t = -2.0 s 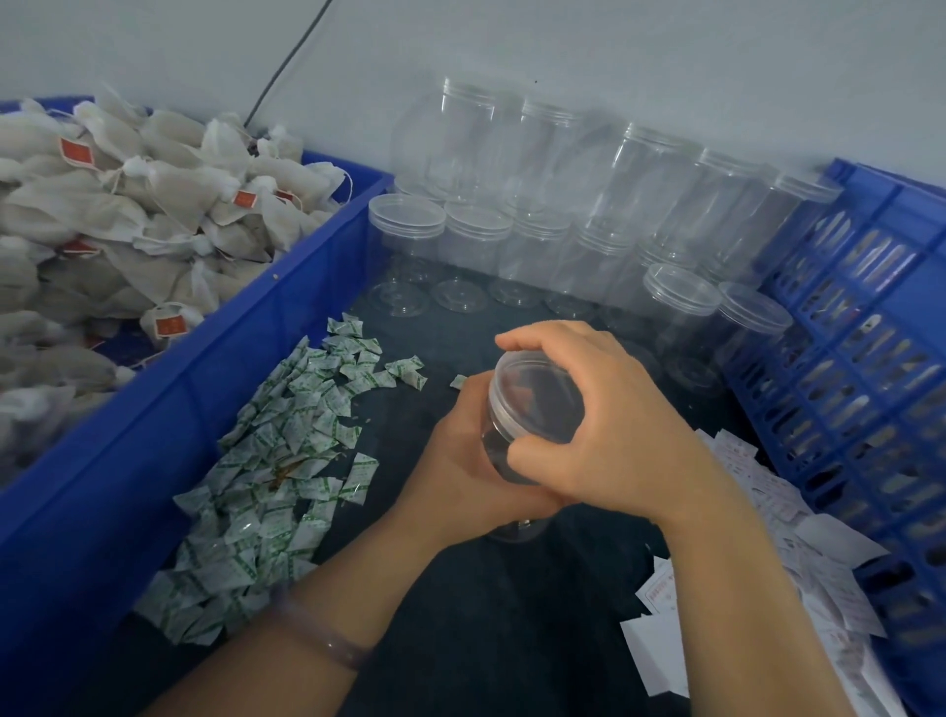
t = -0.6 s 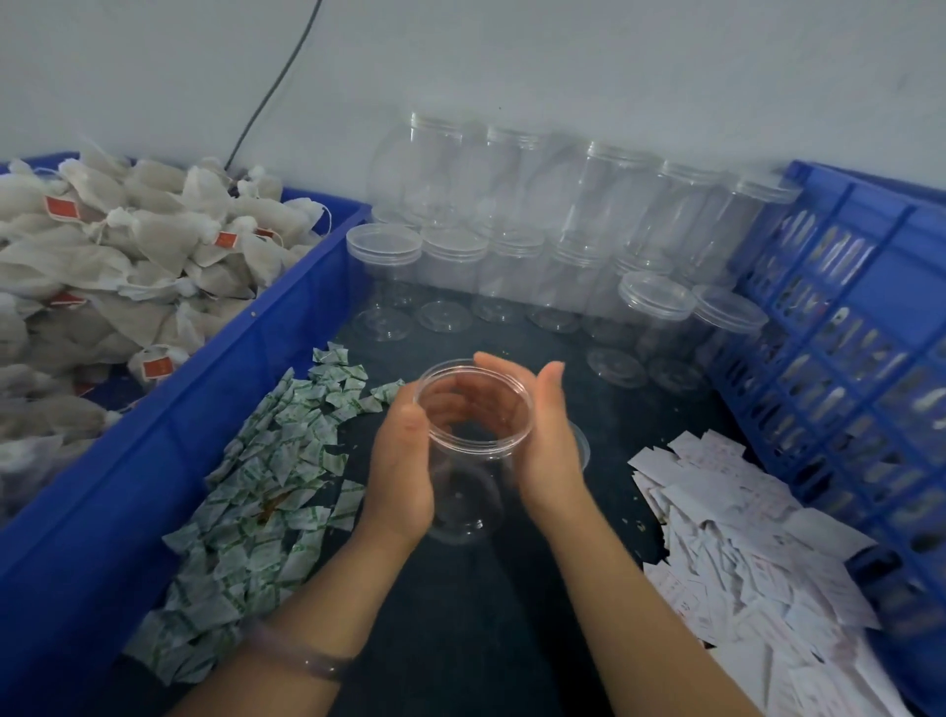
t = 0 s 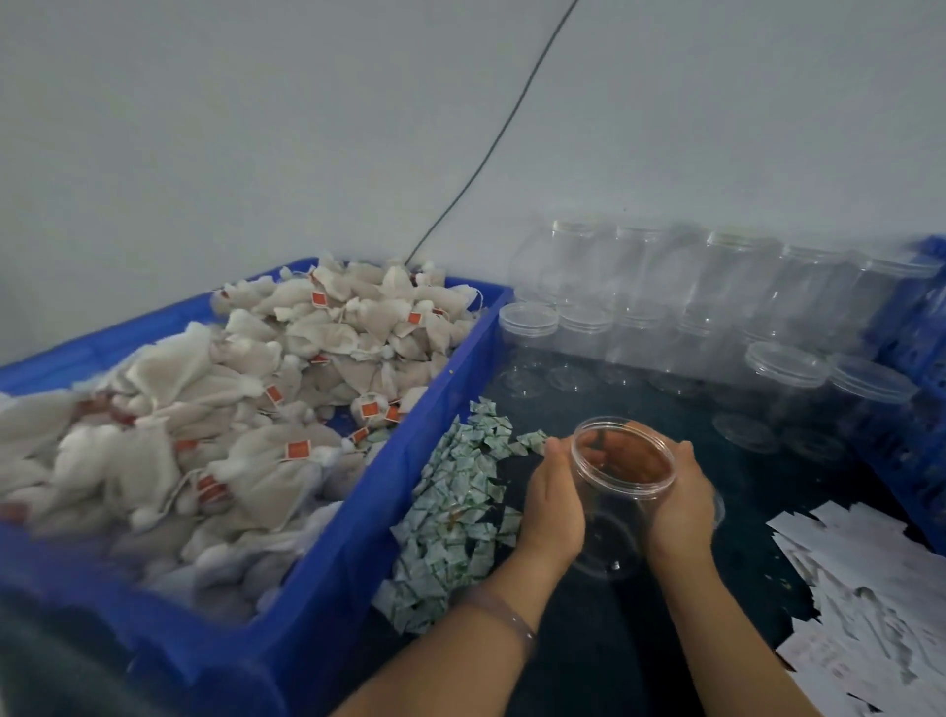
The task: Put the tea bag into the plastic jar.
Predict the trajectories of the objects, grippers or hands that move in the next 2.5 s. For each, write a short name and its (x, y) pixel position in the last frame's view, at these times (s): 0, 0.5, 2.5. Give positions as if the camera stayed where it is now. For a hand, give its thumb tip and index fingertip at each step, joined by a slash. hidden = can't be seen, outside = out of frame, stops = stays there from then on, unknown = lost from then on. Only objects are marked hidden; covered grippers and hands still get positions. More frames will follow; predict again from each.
clear plastic jar: (616, 503) (522, 487) hidden
left hand: (550, 434)/(609, 447) (491, 302)/(479, 334) unknown
right hand: (669, 434)/(620, 449) (578, 407)/(530, 402) unknown

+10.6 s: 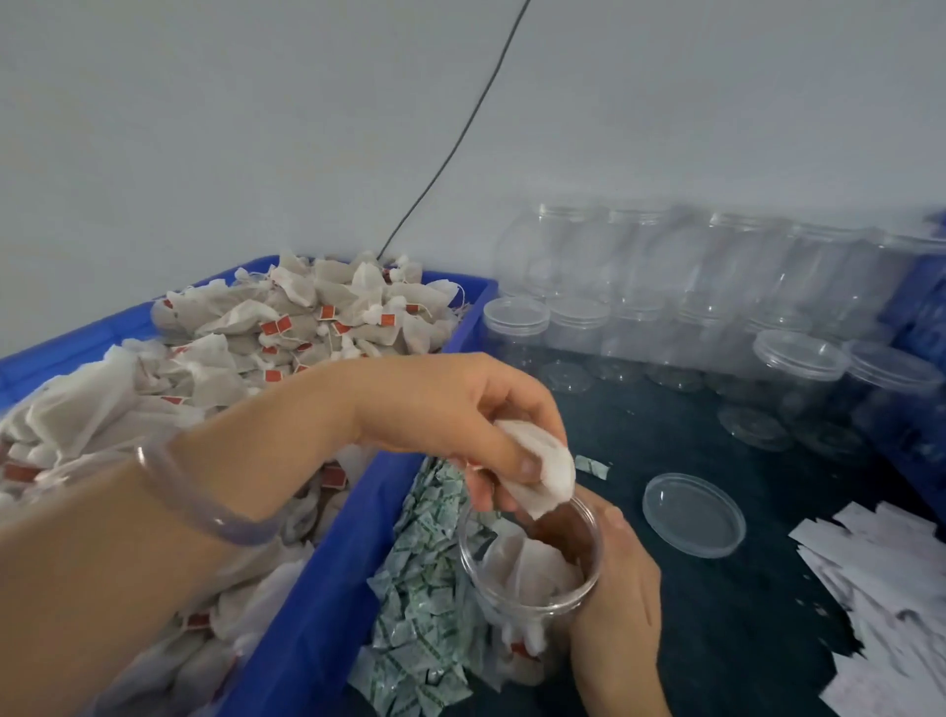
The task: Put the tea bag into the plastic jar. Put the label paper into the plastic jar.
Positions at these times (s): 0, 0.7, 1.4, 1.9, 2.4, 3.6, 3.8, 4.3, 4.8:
clear plastic jar: hidden (614, 540) (655, 552) (655, 551) (661, 550) stops
clear plastic lid: (693, 514) (693, 514) (693, 514) (693, 514) (693, 514) (693, 514) (693, 514) (700, 500) (707, 486)
white tea bag: hidden (621, 502) (666, 507) (664, 507) (670, 508) (671, 508) (669, 507) (663, 500) (665, 499)
white label paper with red print: hidden hidden hidden hidden hidden (798, 481) (786, 481) (685, 526) (692, 528)

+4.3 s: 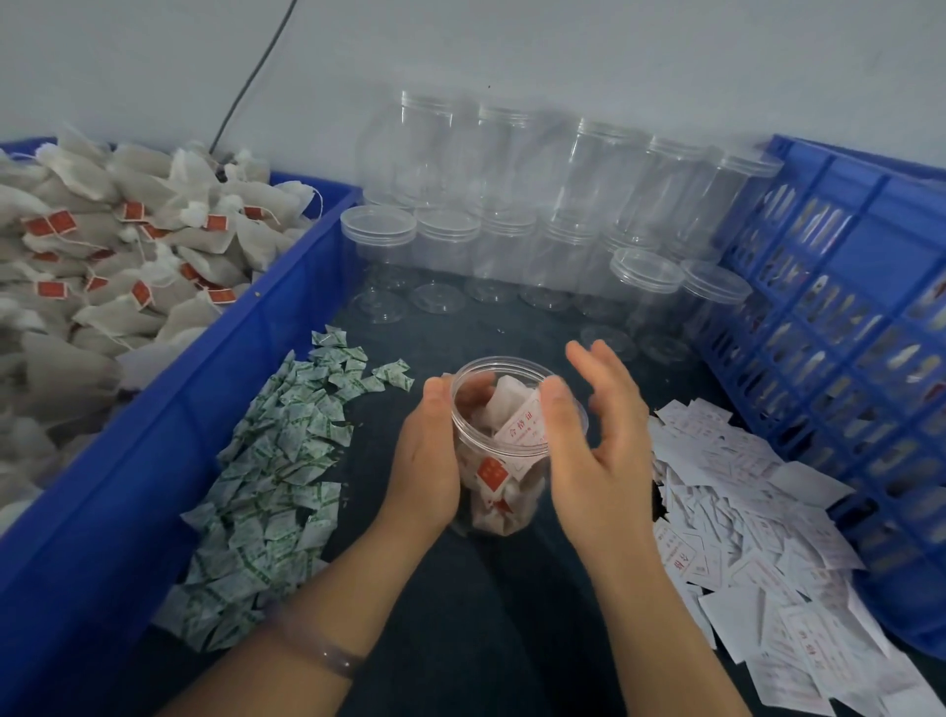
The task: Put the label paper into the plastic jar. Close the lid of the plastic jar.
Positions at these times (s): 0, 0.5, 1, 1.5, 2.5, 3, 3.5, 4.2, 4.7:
clear plastic lid: (567, 403) (561, 386) (556, 372) (519, 387) (503, 401) (506, 400) stops
left hand: (436, 372)/(506, 379) (439, 377)/(505, 380) (438, 376)/(507, 379) (435, 370)/(506, 387) (425, 373)/(503, 384) (476, 387)/(474, 328) (467, 378)/(480, 349) (468, 394)/(479, 349) (477, 386)/(476, 351)
right hand: (544, 382)/(552, 343) (556, 431)/(584, 408) (571, 401)/(601, 373) (557, 427)/(533, 375) (489, 438)/(514, 405) (510, 430)/(514, 403) (518, 437)/(538, 375) (515, 435)/(541, 374) (523, 435)/(547, 378)

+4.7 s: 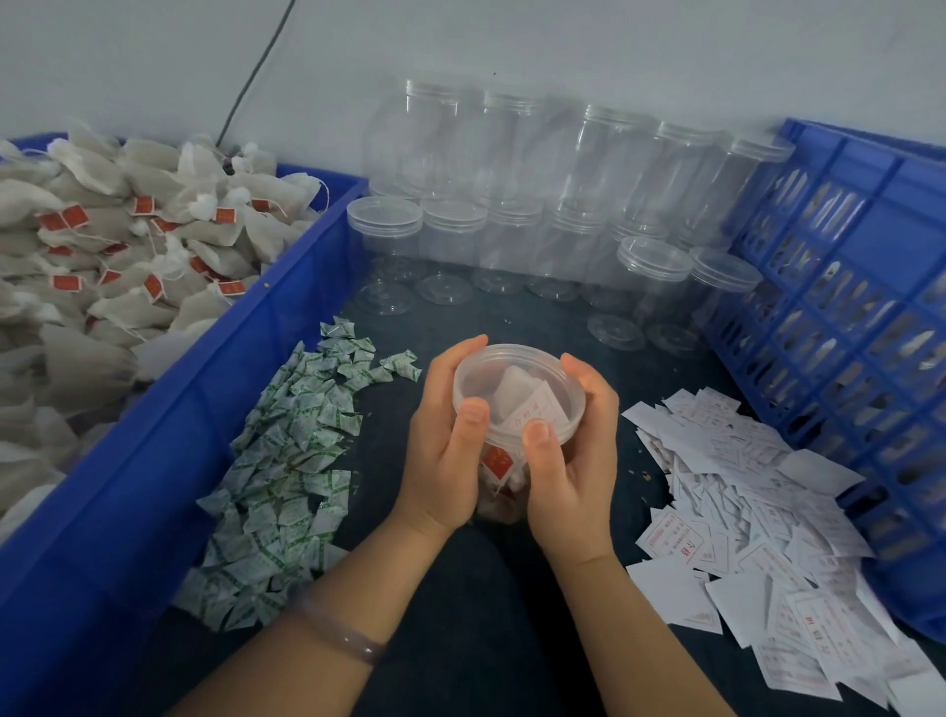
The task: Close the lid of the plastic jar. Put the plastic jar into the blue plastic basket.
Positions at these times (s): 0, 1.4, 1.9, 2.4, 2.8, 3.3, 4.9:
clear plastic jar: (510, 452) (513, 458) (514, 455) (524, 453) (524, 454) (538, 448) outside
clear plastic lid: (517, 392) (523, 398) (525, 399) (535, 399) (533, 397) (545, 395) outside
white tea bag: (514, 392) (520, 392) (521, 393) (530, 391) (527, 390) (539, 388) hidden
white label paper with red print: (537, 412) (542, 418) (543, 420) (553, 418) (552, 415) (565, 415) hidden
left hand: (484, 374)/(483, 340) (540, 457)/(508, 351) (541, 487)/(526, 367) (563, 471)/(538, 356) (551, 474)/(526, 361) (578, 467)/(536, 360) outside
right hand: (531, 423)/(554, 367) (489, 440)/(570, 341) (472, 460)/(554, 333) (487, 455)/(567, 337) (475, 457)/(554, 334) (484, 440)/(593, 325) outside

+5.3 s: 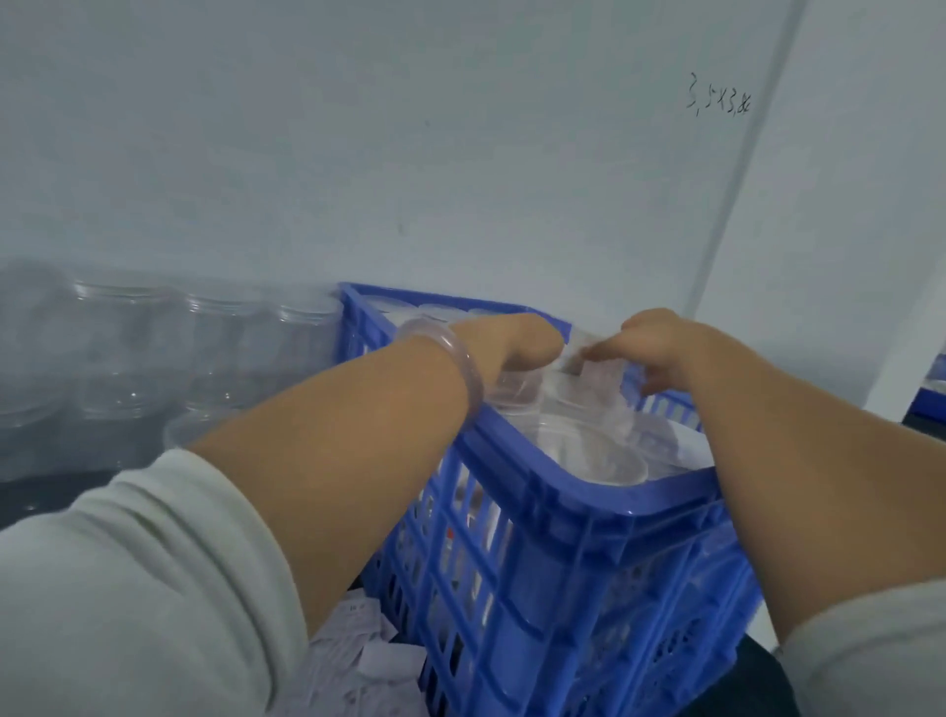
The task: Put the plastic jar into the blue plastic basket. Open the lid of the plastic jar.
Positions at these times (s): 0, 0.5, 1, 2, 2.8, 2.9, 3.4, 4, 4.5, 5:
clear plastic jar: (588, 381) (584, 401) (579, 404) hidden hidden hidden hidden hidden hidden hidden
clear plastic lid: (594, 350) (583, 365) (574, 365) hidden hidden hidden hidden hidden hidden hidden
clear plastic jar: (208, 488) (208, 488) (208, 488) (203, 489) (213, 492) (205, 493) (141, 631) (43, 698) outside outside
clear plastic lid: (197, 430) (197, 430) (197, 430) (195, 435) (209, 439) (203, 438) (146, 540) outside outside outside
left hand: (541, 339)/(547, 347) (540, 363)/(528, 350) (539, 351)/(541, 354) (159, 466)/(166, 410) (187, 475)/(182, 438) (178, 480)/(175, 446) (143, 641)/(98, 553) outside outside outside
right hand: (575, 364)/(613, 363) (578, 380)/(599, 370) (587, 366)/(582, 367) (190, 443)/(200, 425) (172, 469)/(205, 458) (161, 473)/(199, 463) (46, 609)/(208, 494) outside/(50, 554) outside outside

